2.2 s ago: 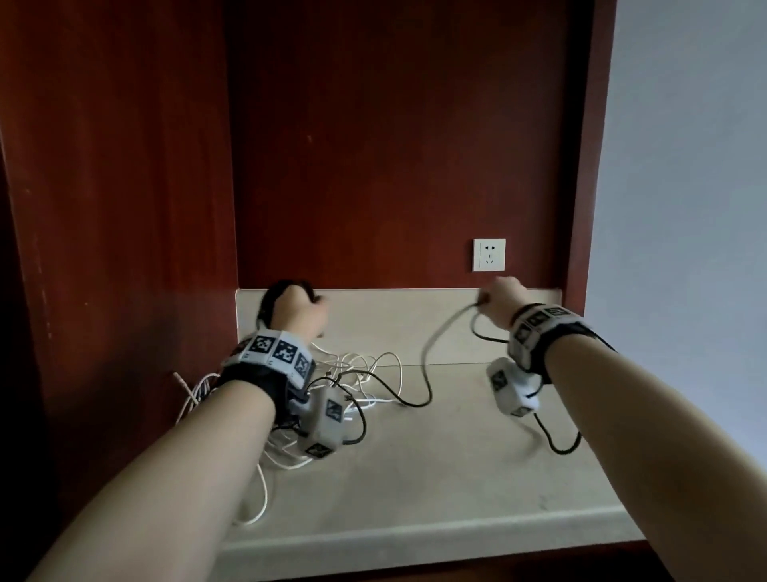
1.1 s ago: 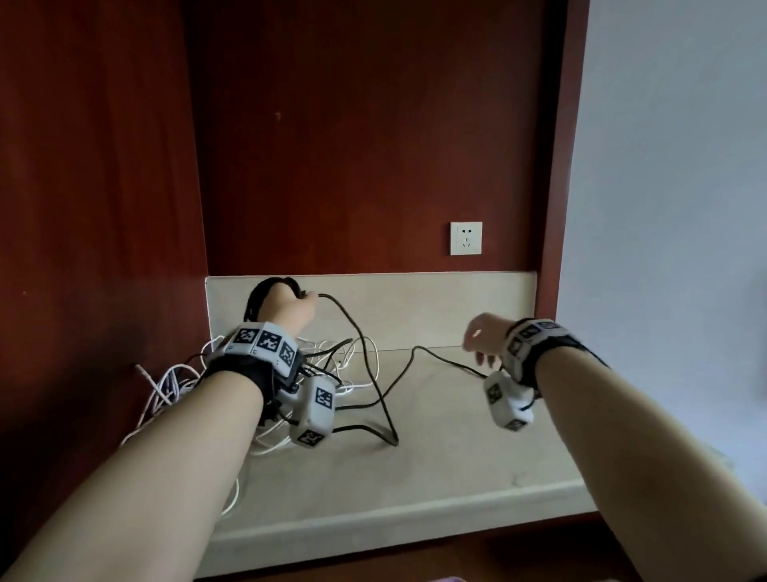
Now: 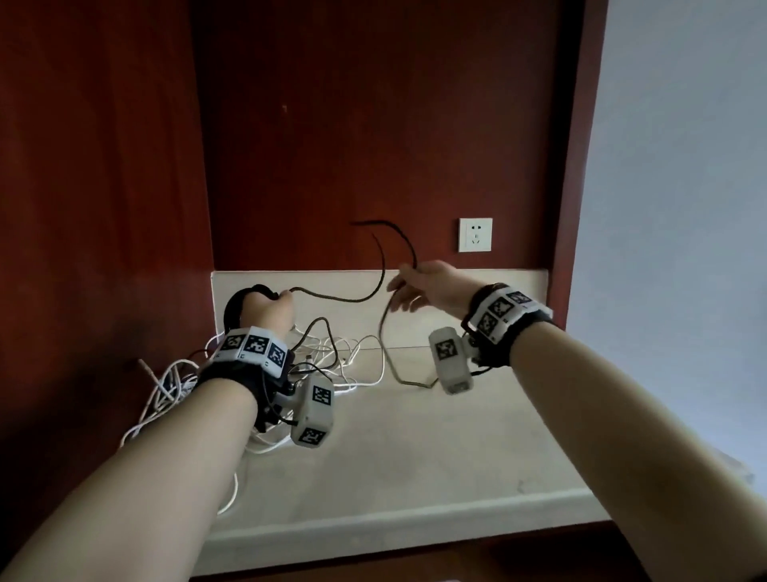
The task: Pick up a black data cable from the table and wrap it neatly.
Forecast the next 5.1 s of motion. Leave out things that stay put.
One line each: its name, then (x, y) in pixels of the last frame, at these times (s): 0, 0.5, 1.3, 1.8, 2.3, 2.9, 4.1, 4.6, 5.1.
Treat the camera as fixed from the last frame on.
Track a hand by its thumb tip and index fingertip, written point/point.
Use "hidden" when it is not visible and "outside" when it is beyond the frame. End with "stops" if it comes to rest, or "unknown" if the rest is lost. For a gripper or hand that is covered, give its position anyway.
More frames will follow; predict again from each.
thick black data cable: (249, 296) (314, 290) (351, 316) (355, 422) (314, 423) (320, 404) (300, 396) (336, 421) (218, 381)
left hand: (285, 290)/(288, 309) (345, 291)/(344, 313) (387, 325)/(381, 346) (372, 411)/(357, 426) (328, 418)/(307, 434) (291, 381)/(290, 410) (330, 390)/(323, 418) (320, 394)/(329, 437) (137, 341)/(173, 363)
right hand: (401, 272)/(395, 295) (621, 244)/(646, 229) (425, 345)/(408, 306) (360, 420)/(360, 363) (367, 414)/(379, 418) (351, 389)/(339, 378) (358, 383)/(374, 375) (360, 373)/(342, 367) (363, 436)/(355, 434)

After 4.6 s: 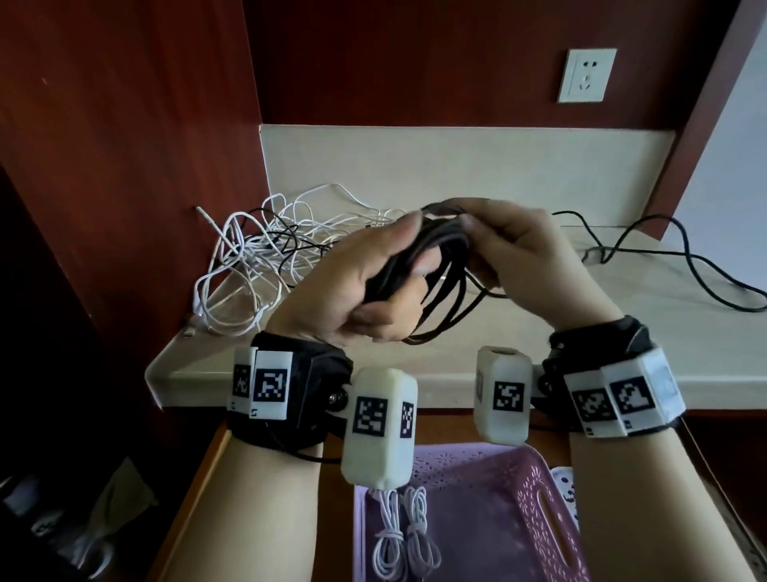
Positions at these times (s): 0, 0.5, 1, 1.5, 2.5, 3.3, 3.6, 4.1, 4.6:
thick black data cable: (431, 266) (285, 217) (338, 200) (433, 269) (316, 224) (374, 251) (395, 268) (305, 216) (402, 225)
left hand: (423, 219)/(433, 276) (186, 147)/(232, 177) (404, 221)/(389, 252) (474, 269)/(440, 310) (250, 171)/(276, 198) (435, 266)/(411, 291) (441, 315)/(397, 298) (378, 205)/(336, 242) (462, 270)/(422, 261)
right hand: (455, 219)/(434, 208) (442, 299)/(434, 296) (456, 262)/(452, 262) (486, 216)/(491, 213) (448, 243)/(436, 237) (401, 307)/(439, 274) (465, 296)/(469, 288) (545, 203)/(556, 187) (531, 224)/(521, 204)

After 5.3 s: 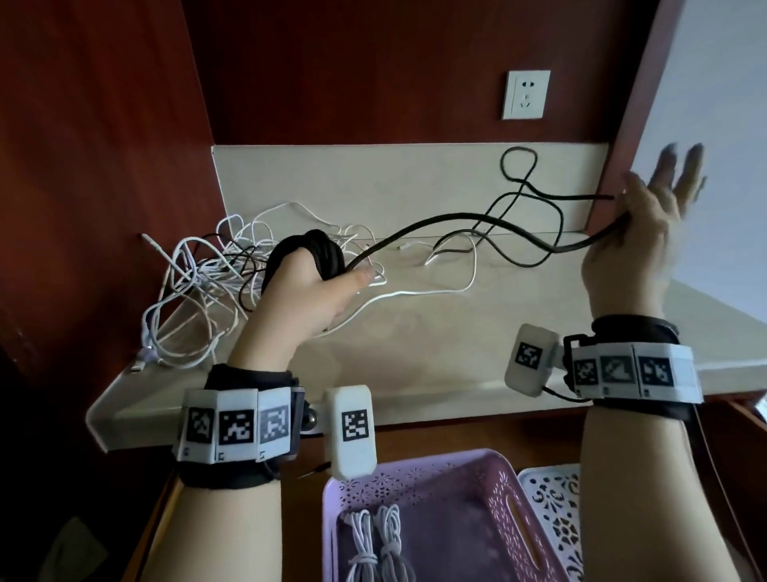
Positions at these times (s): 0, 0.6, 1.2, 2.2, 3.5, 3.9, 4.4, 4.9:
thick black data cable: (312, 252) (323, 264) (374, 269) (306, 281) (240, 235) (207, 237) (317, 255) (276, 156)
left hand: (377, 267)/(325, 284) (380, 270)/(356, 291) (336, 203)/(362, 248) (366, 299)/(350, 322) (214, 189)/(226, 218) (245, 196)/(271, 231) (393, 259)/(360, 308) (362, 186)/(314, 200)
right hand: (633, 216)/(617, 190) (420, 294)/(394, 252) (395, 256)/(383, 250) (419, 238)/(439, 239) (417, 261)/(408, 262) (412, 235)/(426, 240) (414, 248)/(424, 276) (454, 210)/(442, 214)

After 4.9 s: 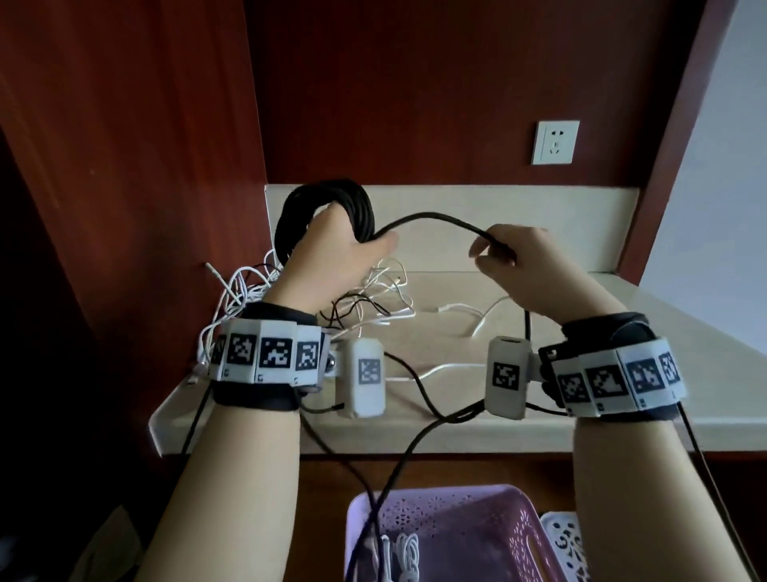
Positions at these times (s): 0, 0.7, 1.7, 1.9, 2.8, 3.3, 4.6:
thick black data cable: (328, 206) (335, 114) (386, 327) (400, 337) (355, 289) (272, 275) (353, 149)
left hand: (400, 232)/(358, 244) (405, 115)/(390, 145) (433, 334)/(415, 344) (425, 350)/(393, 370) (306, 251)/(316, 264) (323, 248)/(333, 295) (409, 120)/(391, 159)
right hand: (480, 255)/(470, 257) outside (440, 285)/(429, 271) (460, 293)/(456, 273) (417, 319)/(413, 327) (432, 323)/(431, 327) (666, 132)/(669, 123)

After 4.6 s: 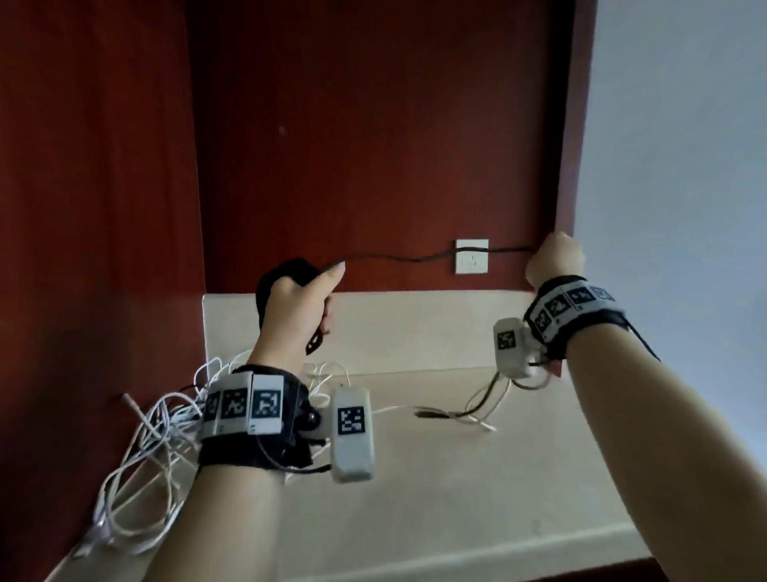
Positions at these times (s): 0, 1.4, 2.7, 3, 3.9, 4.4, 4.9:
thick black data cable: (291, 278) (338, 354) (332, 449) (243, 421) (316, 461) (339, 445) (354, 457)
left hand: (341, 261)/(325, 294) (372, 331)/(358, 348) (290, 383)/(330, 441) (194, 369)/(221, 401) (345, 494)/(308, 514) (365, 508)/(337, 423) (360, 512)/(397, 439)
right hand: (547, 264)/(549, 256) (458, 346)/(460, 352) (375, 393)/(390, 427) (349, 456)/(357, 467) (313, 462)/(313, 442) (350, 421)/(354, 417) (347, 411)/(363, 418)

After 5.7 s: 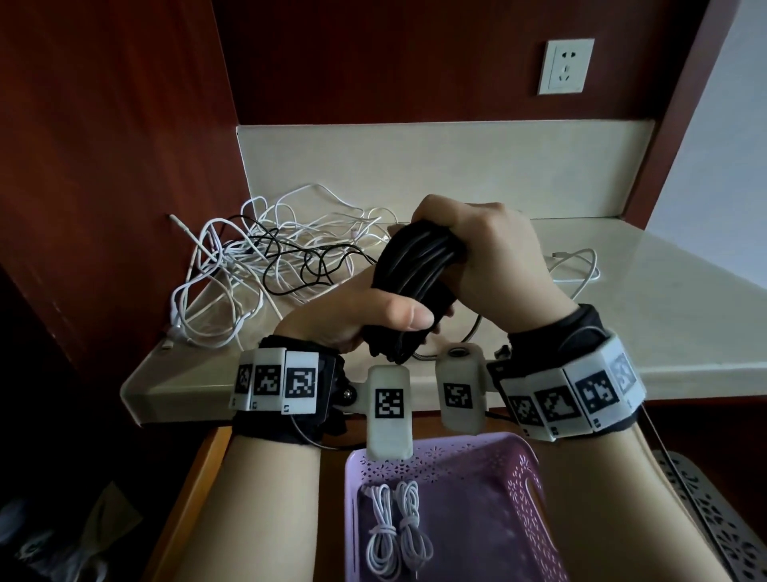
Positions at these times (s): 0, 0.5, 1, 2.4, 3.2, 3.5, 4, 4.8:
thick black data cable: (411, 278) (406, 246) (436, 230) (449, 248) (444, 239) (441, 249) (458, 250) (435, 281)
left hand: (422, 322)/(452, 305) (440, 286)/(436, 236) (450, 281)/(417, 218) (481, 331)/(469, 258) (439, 313)/(431, 281) (427, 319)/(419, 301) (440, 324)/(425, 309) (453, 355)/(446, 326)
right hand: (430, 241)/(420, 234) (404, 248)/(405, 166) (402, 244)/(413, 198) (415, 236)/(427, 189) (411, 233)/(429, 196) (404, 249)/(442, 231) (425, 252)/(425, 205) (410, 221)/(432, 234)

